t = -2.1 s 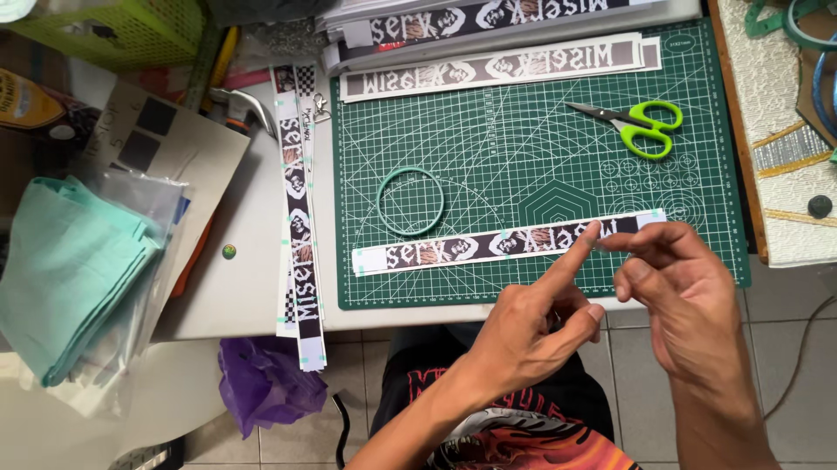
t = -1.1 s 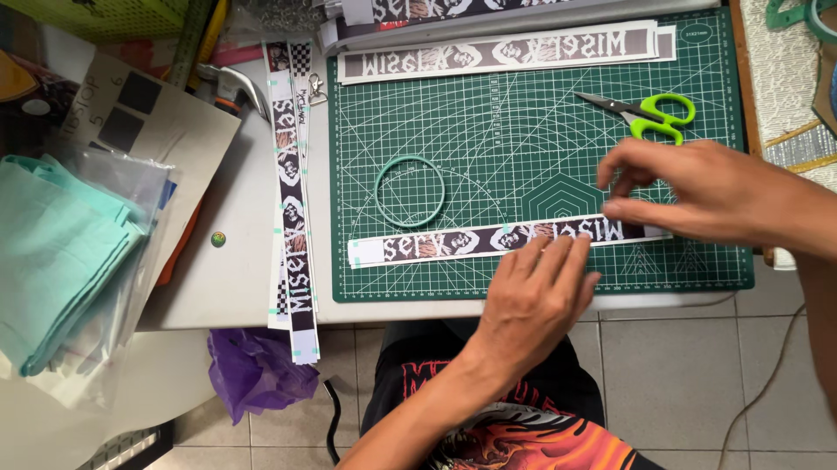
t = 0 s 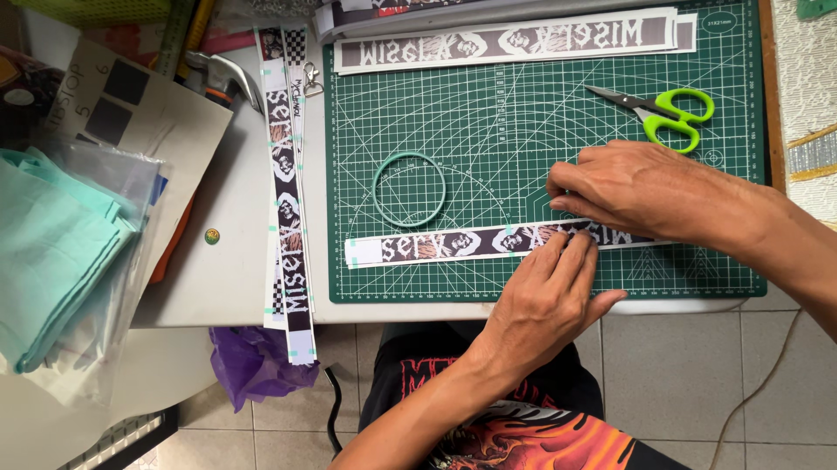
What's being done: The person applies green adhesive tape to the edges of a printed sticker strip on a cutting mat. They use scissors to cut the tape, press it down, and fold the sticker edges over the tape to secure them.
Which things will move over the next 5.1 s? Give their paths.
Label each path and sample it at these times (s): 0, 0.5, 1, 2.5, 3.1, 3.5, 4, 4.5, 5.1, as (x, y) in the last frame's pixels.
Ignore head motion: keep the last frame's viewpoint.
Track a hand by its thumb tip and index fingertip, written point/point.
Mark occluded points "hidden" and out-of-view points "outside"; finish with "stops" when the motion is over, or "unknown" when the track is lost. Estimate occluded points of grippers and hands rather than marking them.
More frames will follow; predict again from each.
green tape roll: (409, 189) (409, 189) (409, 189) (409, 189) (409, 189) (406, 189) (449, 214) (446, 234) (448, 229)
left hand: (621, 296)/(586, 242) (636, 302)/(596, 230) (648, 313)/(591, 226) (637, 347)/(572, 243) (466, 292)/(454, 256) (406, 260)/(401, 246) (391, 354)/(396, 331) (346, 402)/(367, 394) (352, 381)/(373, 372)
right hand: (555, 216)/(567, 200) (550, 214)/(569, 197) (562, 204)/(578, 190) (626, 253)/(599, 220) (656, 211)/(650, 196) (633, 263)/(628, 245) (552, 316)/(537, 289) (489, 353)/(467, 300) (494, 365)/(486, 321)

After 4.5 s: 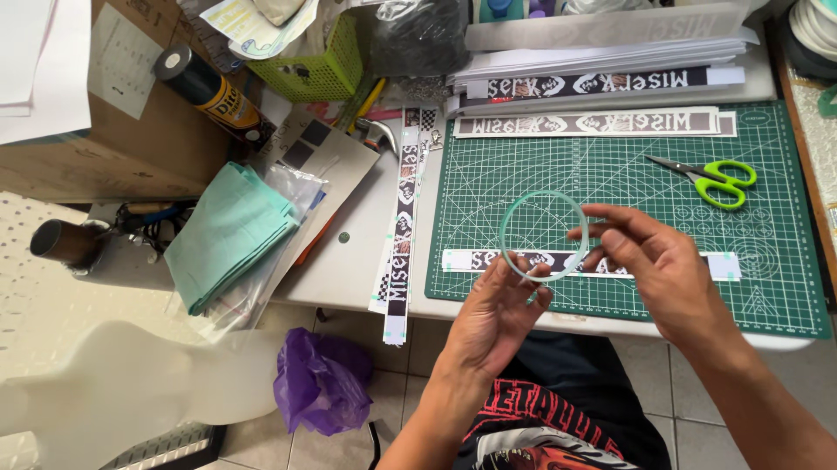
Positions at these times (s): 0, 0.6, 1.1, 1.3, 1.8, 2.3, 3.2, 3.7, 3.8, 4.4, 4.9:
green tape roll: (544, 236) (547, 233) (560, 248) (562, 252) (563, 260) (577, 263) (539, 258) (533, 257) (533, 257) (571, 331) (598, 411)
left hand: (502, 264)/(514, 264) (504, 256)/(517, 255) (510, 266)/(524, 269) (510, 267)/(525, 264) (510, 268)/(526, 263) (539, 291)/(550, 285) (572, 294)/(573, 266) (564, 291)/(566, 258) (565, 291)/(566, 259) (587, 361)/(565, 322) (603, 426)/(585, 345)
right hand: (606, 235)/(588, 212) (610, 241)/(604, 216) (614, 248)/(602, 235) (615, 265)/(609, 250) (614, 278)/(611, 261) (607, 254)/(592, 246) (576, 284)/(573, 247) (578, 284)/(580, 258) (580, 282)/(581, 260) (589, 304)/(600, 299) (597, 345)/(607, 337)

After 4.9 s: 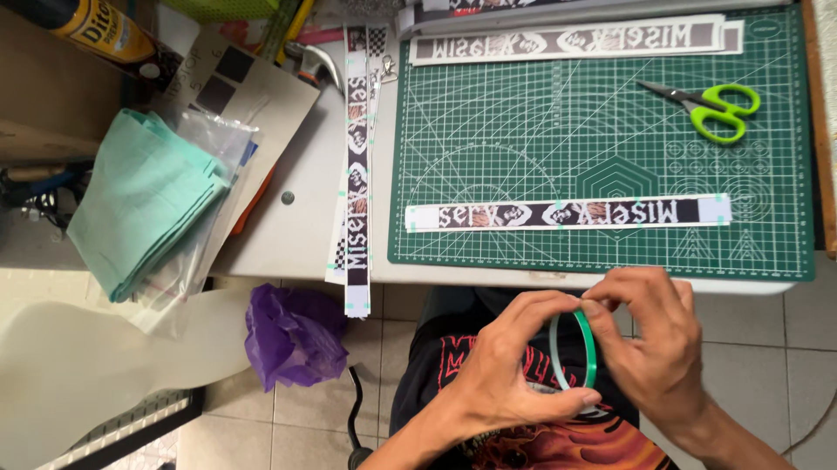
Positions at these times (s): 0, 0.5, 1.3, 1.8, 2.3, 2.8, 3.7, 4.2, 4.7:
green tape roll: (573, 352) (555, 363) (548, 365) (545, 362) (544, 359) (544, 363) (521, 367) (488, 349) (500, 359)
scissors with lime green handles: (704, 106) (704, 106) (704, 106) (704, 106) (704, 106) (704, 106) (691, 107) (664, 189) (617, 319)
left hand: (589, 395)/(570, 306) (579, 395)/(571, 296) (565, 398)/(552, 280) (568, 392)/(553, 275) (569, 386)/(555, 286) (570, 394)/(563, 307) (532, 391)/(551, 294) (495, 374)/(513, 271) (511, 391)/(524, 284)
right hand: (582, 303)/(594, 294) (585, 299)/(587, 289) (572, 311)/(576, 297) (579, 317)/(580, 292) (575, 317)/(578, 301) (576, 318)/(578, 306) (708, 121)/(710, 83) (657, 213)/(621, 170) (641, 369)/(580, 308)

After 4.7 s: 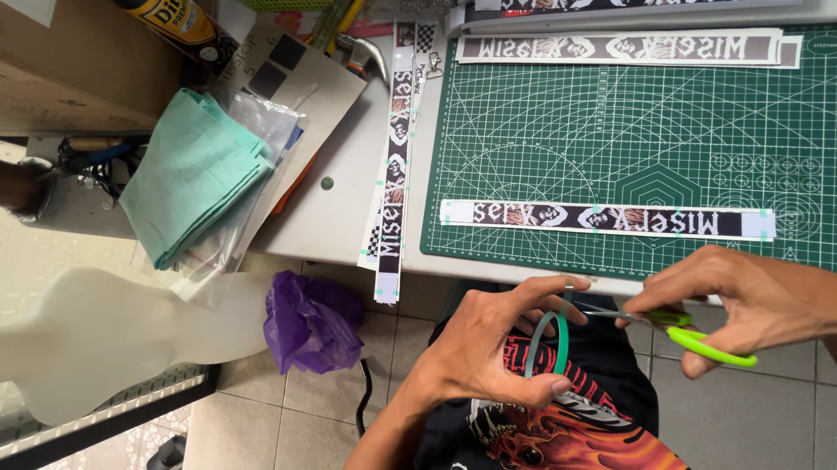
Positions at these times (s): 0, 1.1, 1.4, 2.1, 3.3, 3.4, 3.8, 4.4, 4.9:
green tape roll: (547, 354) (552, 358) (552, 349) (556, 338) (553, 345) (554, 352) (537, 335) (542, 344) (540, 348)
scissors with lime green handles: (664, 328) (656, 325) (679, 315) (623, 290) (620, 281) (619, 275) (661, 334) (642, 334) (645, 334)
left hand: (558, 386)/(575, 281) (565, 392)/(579, 286) (567, 383)/(573, 267) (581, 378)/(566, 261) (580, 385)/(576, 292) (577, 394)/(578, 299) (547, 369)/(553, 274) (552, 382)/(558, 289) (553, 384)/(561, 294)
right hand: (689, 381)/(622, 314) (672, 366)/(616, 320) (680, 359)/(626, 308) (587, 313)/(580, 275) (591, 298)/(586, 263) (592, 304)/(585, 266) (650, 379)/(611, 326) (645, 387)/(599, 332) (647, 373)/(602, 328)

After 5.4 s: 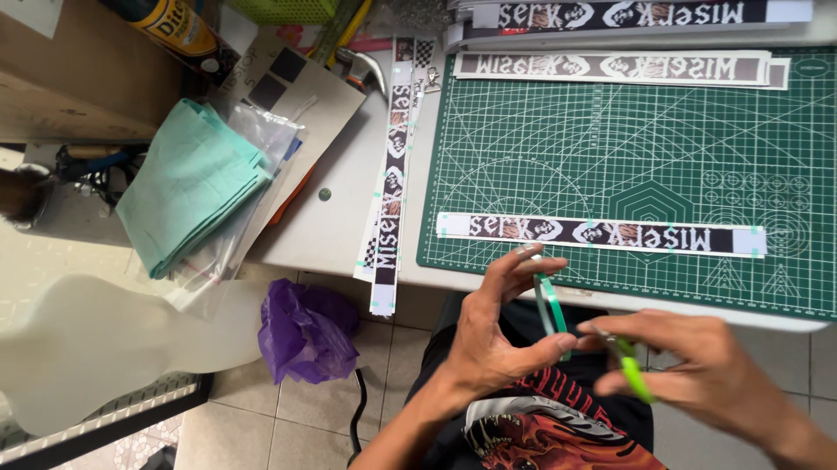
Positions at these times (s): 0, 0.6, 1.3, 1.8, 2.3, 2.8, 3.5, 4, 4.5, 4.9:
green tape roll: (551, 308) (760, 140) (731, 142) stops
scissors with lime green handles: (625, 358) (749, 167) (743, 132) (730, 142) stops
left hand: (571, 348)/(538, 248) (526, 293)/(508, 248) (519, 279)/(500, 216) (515, 293)/(502, 240) (486, 264)/(474, 219) (500, 232)/(479, 196) (509, 228)/(481, 193) (510, 226)/(478, 185) (521, 246)/(470, 189) (514, 283)/(470, 222)
right hand: (610, 395)/(589, 333) (742, 166)/(731, 137) (690, 160)/(692, 136) (527, 260)/(532, 242) (527, 234)/(533, 210) (478, 161)/(487, 162) (450, 158)/(461, 150) (445, 156)/(457, 147) (476, 145)/(481, 126) (551, 221)/(550, 208)

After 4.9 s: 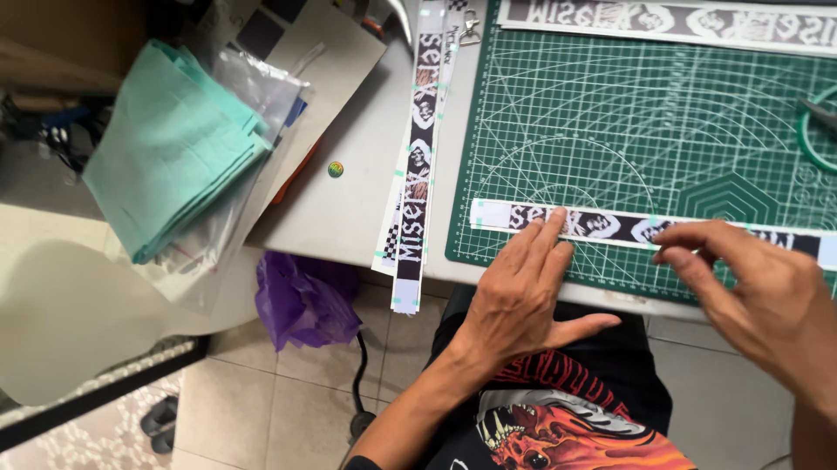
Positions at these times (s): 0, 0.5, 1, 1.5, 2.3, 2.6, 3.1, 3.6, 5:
left hand: (613, 318)/(561, 242) (587, 357)/(571, 292) (581, 343)/(577, 295) (567, 331)/(566, 322) (534, 304)/(555, 271) (532, 298)/(556, 266) (532, 297)/(554, 264) (533, 294)/(556, 262) (539, 259)/(549, 227)
right hand: (668, 251)/(664, 232) (629, 320)/(627, 293) (601, 314)/(617, 285) (599, 331)/(623, 303) (589, 250)/(587, 223) (574, 244)/(570, 218) (569, 237)/(568, 213) (567, 238)/(568, 210) (601, 281)/(570, 247)

